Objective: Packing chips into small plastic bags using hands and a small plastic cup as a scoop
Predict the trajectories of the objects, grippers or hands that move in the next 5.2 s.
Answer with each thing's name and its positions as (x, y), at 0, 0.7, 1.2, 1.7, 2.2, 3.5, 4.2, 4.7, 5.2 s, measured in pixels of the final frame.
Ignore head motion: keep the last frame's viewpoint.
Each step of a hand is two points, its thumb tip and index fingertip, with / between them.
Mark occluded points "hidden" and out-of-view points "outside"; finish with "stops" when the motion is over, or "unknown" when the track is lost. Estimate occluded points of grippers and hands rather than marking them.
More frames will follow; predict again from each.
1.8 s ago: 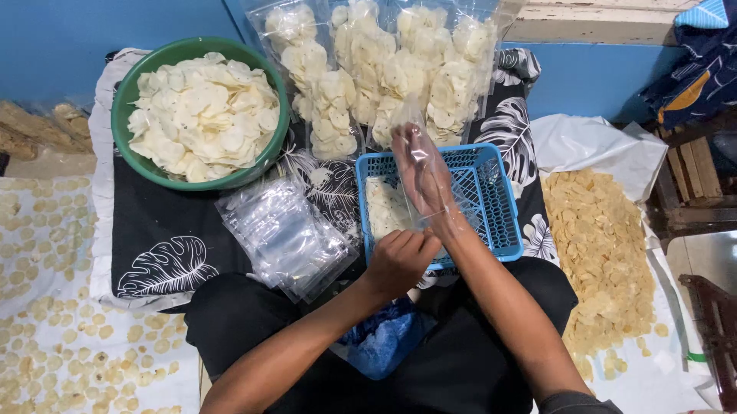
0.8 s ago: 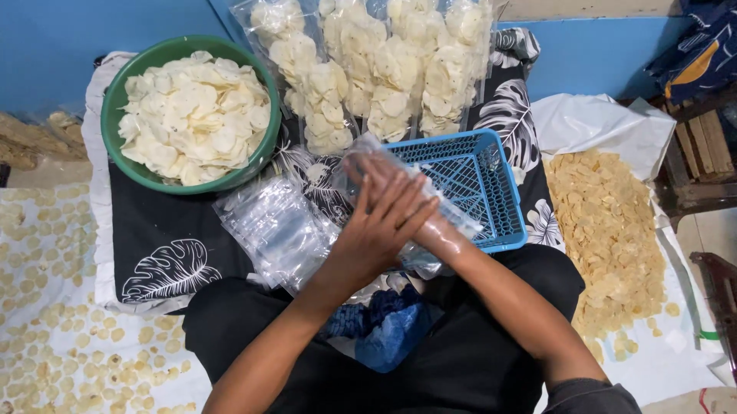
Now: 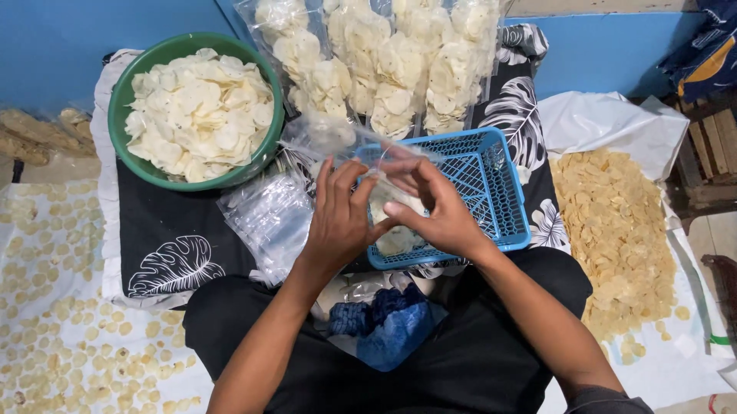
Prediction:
clear plastic bag: (346, 155) (366, 187) (327, 166) (335, 173) (345, 182) stops
handful of white chips: hidden hidden hidden (409, 185) (411, 182) (371, 184) hidden hidden hidden
left hand: (405, 214)/(374, 171) (371, 209)/(357, 145) (337, 196)/(304, 135) (343, 203)/(307, 142) (348, 211)/(317, 153) (360, 213)/(334, 153) (358, 206)/(320, 154) stops
right hand: (388, 206)/(383, 165) (380, 213)/(384, 212) (420, 209)/(423, 162) (418, 198)/(407, 179) (420, 191)/(409, 179) (370, 184)/(360, 172) (411, 207)/(426, 182) (412, 181)/(409, 165) (396, 157)/(392, 142)

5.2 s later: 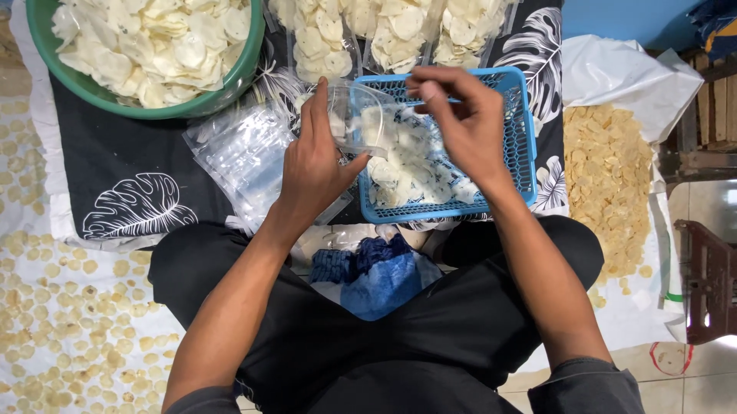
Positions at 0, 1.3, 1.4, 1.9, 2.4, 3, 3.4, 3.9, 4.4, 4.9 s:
clear plastic bag: (351, 117) (360, 117) (357, 116) (315, 102) (350, 109) (353, 112) (356, 116) (349, 112) (333, 105) (346, 110)
left hand: (364, 155)/(322, 81) (370, 154)/(334, 78) (369, 153)/(331, 77) (346, 132)/(274, 70) (360, 146)/(311, 77) (361, 149)/(321, 75) (365, 152)/(324, 81) (363, 146)/(312, 79) (360, 138)/(298, 78) (361, 145)/(310, 77)
right hand: (415, 93)/(411, 73) (403, 122)/(390, 84) (405, 122)/(378, 84) (439, 137)/(438, 109) (419, 151)/(416, 148) (415, 173)/(415, 168) (435, 111)/(433, 95) (405, 105)/(397, 89) (385, 167)/(382, 129) (406, 137)/(407, 124)

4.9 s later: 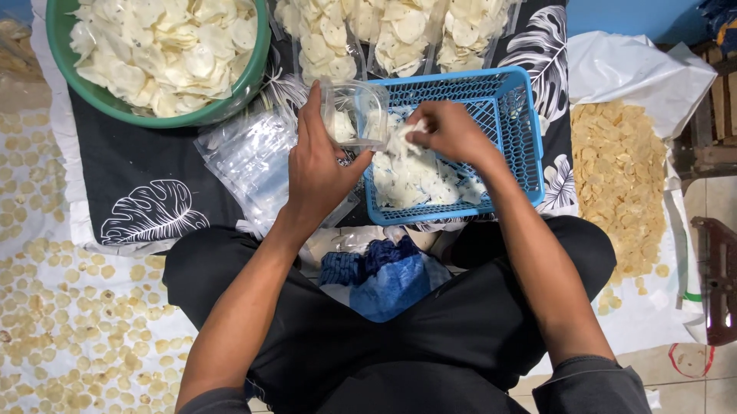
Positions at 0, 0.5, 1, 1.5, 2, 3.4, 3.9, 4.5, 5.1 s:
clear plastic bag: (354, 114) (363, 120) (337, 112) (345, 112) (348, 111) (356, 118) (365, 122) (328, 110) (352, 118)
handful of white chips: (409, 133) (401, 110) hidden hidden hidden hidden hidden hidden hidden
handful of white chips: hidden hidden hidden hidden hidden (410, 150) (417, 105) hidden hidden
left hand: (368, 148)/(319, 84) (373, 154)/(329, 88) (364, 139)/(304, 87) (369, 140)/(310, 84) (368, 142)/(310, 84) (367, 150)/(319, 89) (374, 153)/(334, 90) (358, 139)/(296, 89) (365, 151)/(317, 86)
right hand: (413, 140)/(413, 127) (400, 128)/(396, 95) (441, 102)/(433, 79) (461, 178)/(469, 168) (405, 179)/(404, 132) (413, 161)/(415, 150) (406, 110)/(412, 90) (414, 138)/(414, 110) (385, 161)/(388, 143)

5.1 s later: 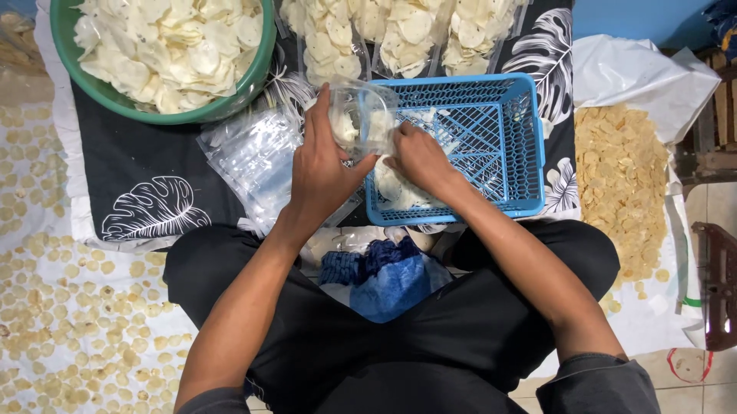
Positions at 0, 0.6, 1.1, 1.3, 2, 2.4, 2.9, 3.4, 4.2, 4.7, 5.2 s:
clear plastic bag: (360, 116) (363, 119) (351, 114) (337, 109) (355, 116) (360, 118) (370, 123) (371, 124) (317, 90) (339, 115) (320, 113)
left hand: (373, 149)/(327, 83) (375, 161)/(335, 86) (365, 143)/(314, 80) (365, 142)/(301, 83) (372, 153)/(325, 90) (370, 154)/(327, 89) (377, 158)/(339, 91) (376, 161)/(333, 87) (347, 128)/(278, 67) (338, 152)/(316, 82) (334, 152)/(297, 90)
right hand: (391, 159)/(395, 141) (423, 95)/(430, 72) (400, 103)/(398, 94) (425, 113)/(429, 92) (401, 164)/(398, 140) (399, 153)/(395, 153) (415, 86)/(417, 59) (412, 110)/(386, 87) (424, 160)/(417, 149) (424, 146)/(425, 131) (449, 165)/(447, 145)

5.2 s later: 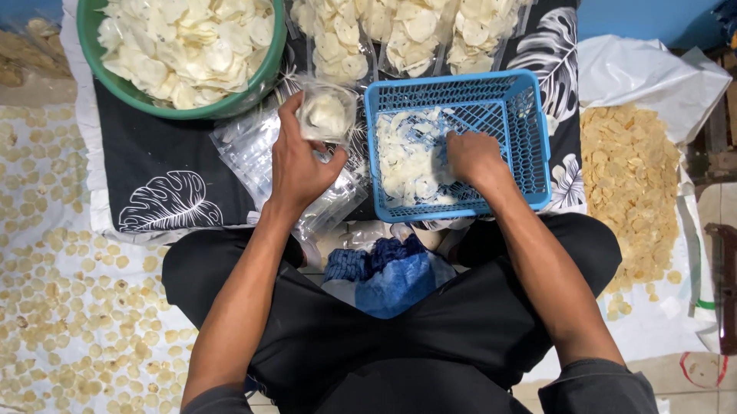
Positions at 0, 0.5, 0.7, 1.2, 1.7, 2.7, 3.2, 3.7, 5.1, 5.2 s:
clear plastic bag: (326, 112) (374, 119) (382, 124) (376, 125) (378, 124) (336, 99) (347, 112) (354, 115) (365, 118) (364, 117)
handful of white chips: hidden hidden hidden (436, 117) (390, 111) hidden hidden hidden hidden hidden
left hand: (339, 149)/(303, 88) (378, 158)/(341, 80) (386, 164)/(346, 85) (374, 161)/(342, 91) (378, 158)/(349, 89) (364, 135)/(302, 82) (370, 144)/(313, 82) (375, 150)/(323, 90) (377, 158)/(338, 92) (374, 153)/(333, 90)
right hand: (453, 165)/(452, 145) (408, 180)/(411, 143) (410, 171)/(407, 155) (438, 129)/(436, 110) (393, 114)/(388, 91) (450, 144)/(451, 120) (439, 184)/(438, 167) (389, 194)/(380, 132) (394, 113)/(370, 96) (406, 109)/(379, 95)

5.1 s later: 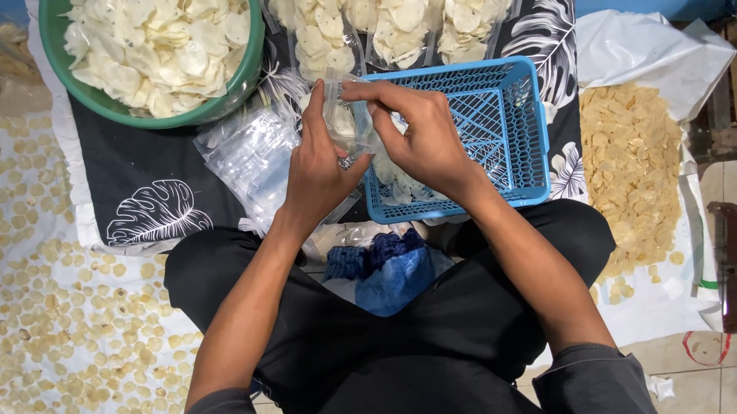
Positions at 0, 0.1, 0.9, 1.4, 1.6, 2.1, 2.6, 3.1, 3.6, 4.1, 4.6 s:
handful of white chips: hidden hidden hidden hidden hidden (394, 156) (387, 91) hidden hidden hidden hidden
handful of white chips: hidden hidden hidden hidden hidden hidden hidden hidden hidden (393, 167) (413, 109)
left hand: (364, 155)/(318, 89) (360, 150)/(312, 88) (373, 150)/(296, 82) (368, 150)/(311, 87) (368, 150)/(312, 84) (369, 153)/(315, 87) (374, 155)/(324, 91) (362, 149)/(314, 92) (364, 141)/(300, 88) (365, 154)/(327, 84) (353, 163)/(334, 101)
right hand: (375, 109)/(347, 93) (386, 105)/(357, 92) (409, 168)/(401, 156) (401, 134)/(388, 124) (389, 162)/(382, 144) (396, 158)/(394, 152) (378, 89)/(387, 65) (391, 93)/(382, 85) (397, 192)/(398, 140) (395, 165)/(395, 161) (419, 105)/(421, 87)

